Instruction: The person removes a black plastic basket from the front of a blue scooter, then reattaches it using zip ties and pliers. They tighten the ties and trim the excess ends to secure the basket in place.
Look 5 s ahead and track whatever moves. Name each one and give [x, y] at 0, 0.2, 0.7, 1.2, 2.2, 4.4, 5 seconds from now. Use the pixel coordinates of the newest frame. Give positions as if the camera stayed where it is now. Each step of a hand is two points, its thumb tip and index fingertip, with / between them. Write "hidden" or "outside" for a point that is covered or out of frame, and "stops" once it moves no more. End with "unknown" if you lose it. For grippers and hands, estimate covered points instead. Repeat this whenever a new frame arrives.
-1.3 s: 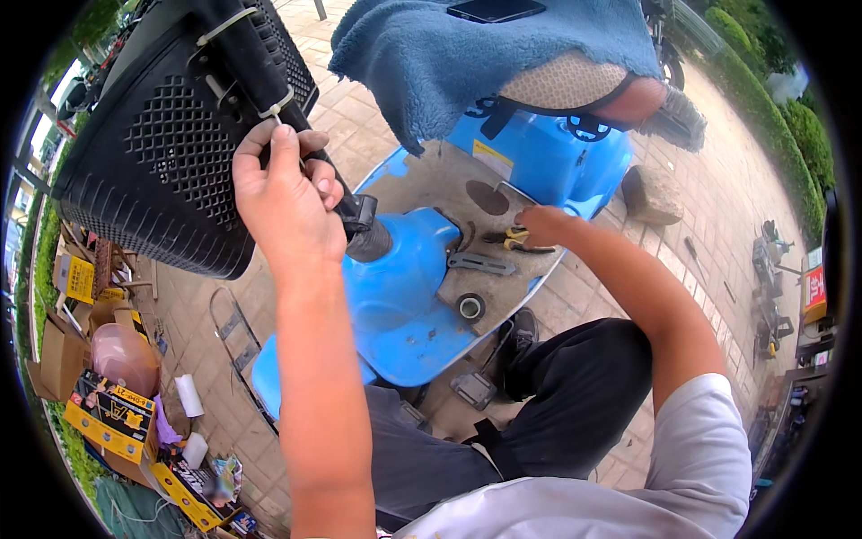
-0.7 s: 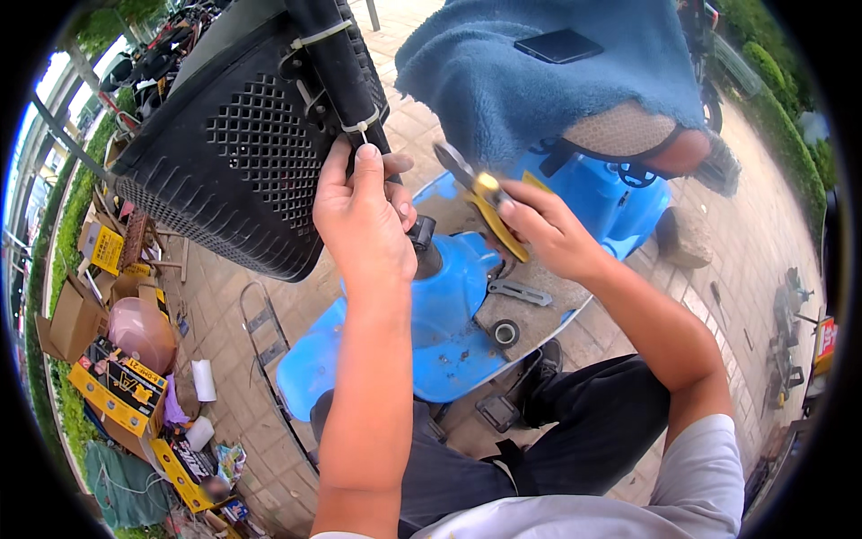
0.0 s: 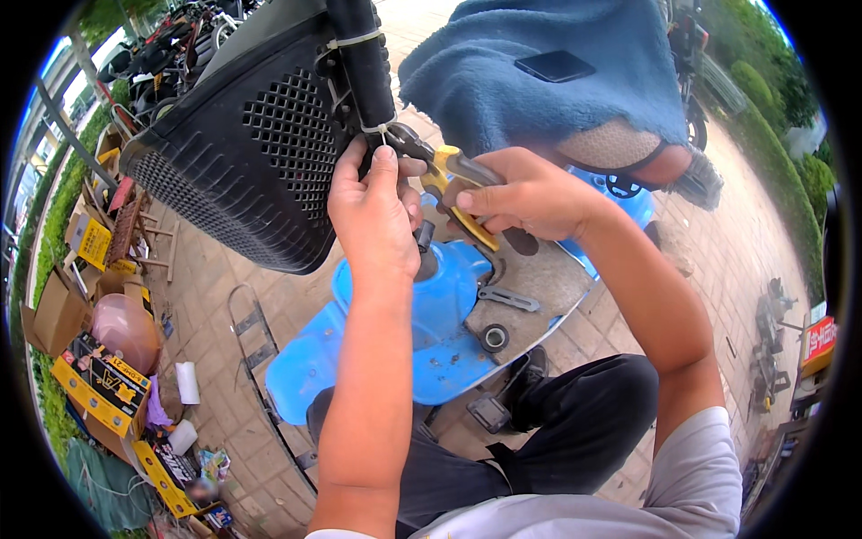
yellow and black handled pliers: [443, 170] [433, 180] [423, 184] [426, 181] [424, 180] [404, 193] [423, 186]
left hand: [386, 147]/[383, 133] [385, 147]/[383, 132] [377, 145]/[380, 135] [384, 144]/[394, 138] [380, 132]/[376, 144] [341, 140]/[328, 140] [370, 152]/[381, 162]
right hand: [457, 200]/[452, 200] [442, 214]/[436, 208] [430, 206]/[418, 209] [434, 210]/[426, 206] [437, 205]/[424, 205] [409, 217]/[405, 221] [434, 214]/[430, 214]

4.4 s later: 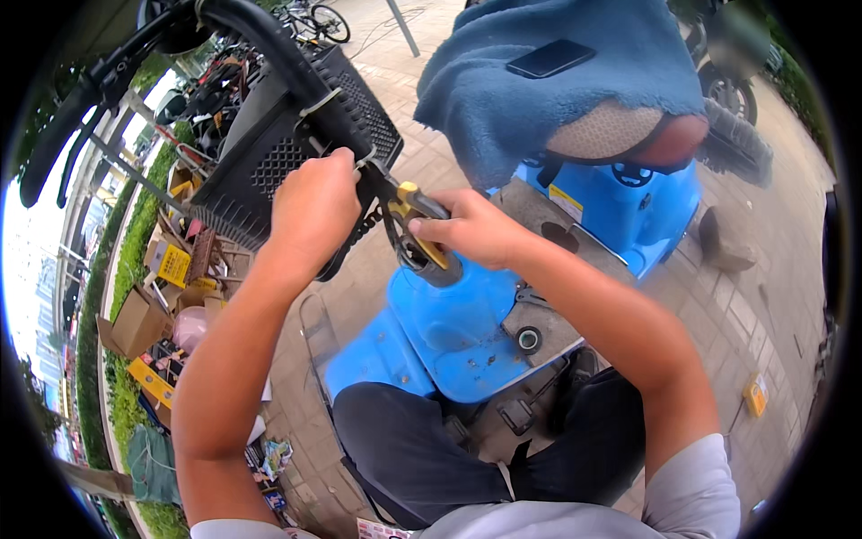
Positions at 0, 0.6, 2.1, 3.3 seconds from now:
yellow and black handled pliers: [405, 206] [419, 199] [424, 194] [450, 188]
left hand: [348, 173]/[339, 174] [370, 179]/[384, 184] [373, 169]/[378, 182] [386, 163]/[396, 166]
right hand: [408, 225]/[411, 229] [426, 221]/[431, 221] [426, 216]/[431, 213] [454, 209]/[452, 205]

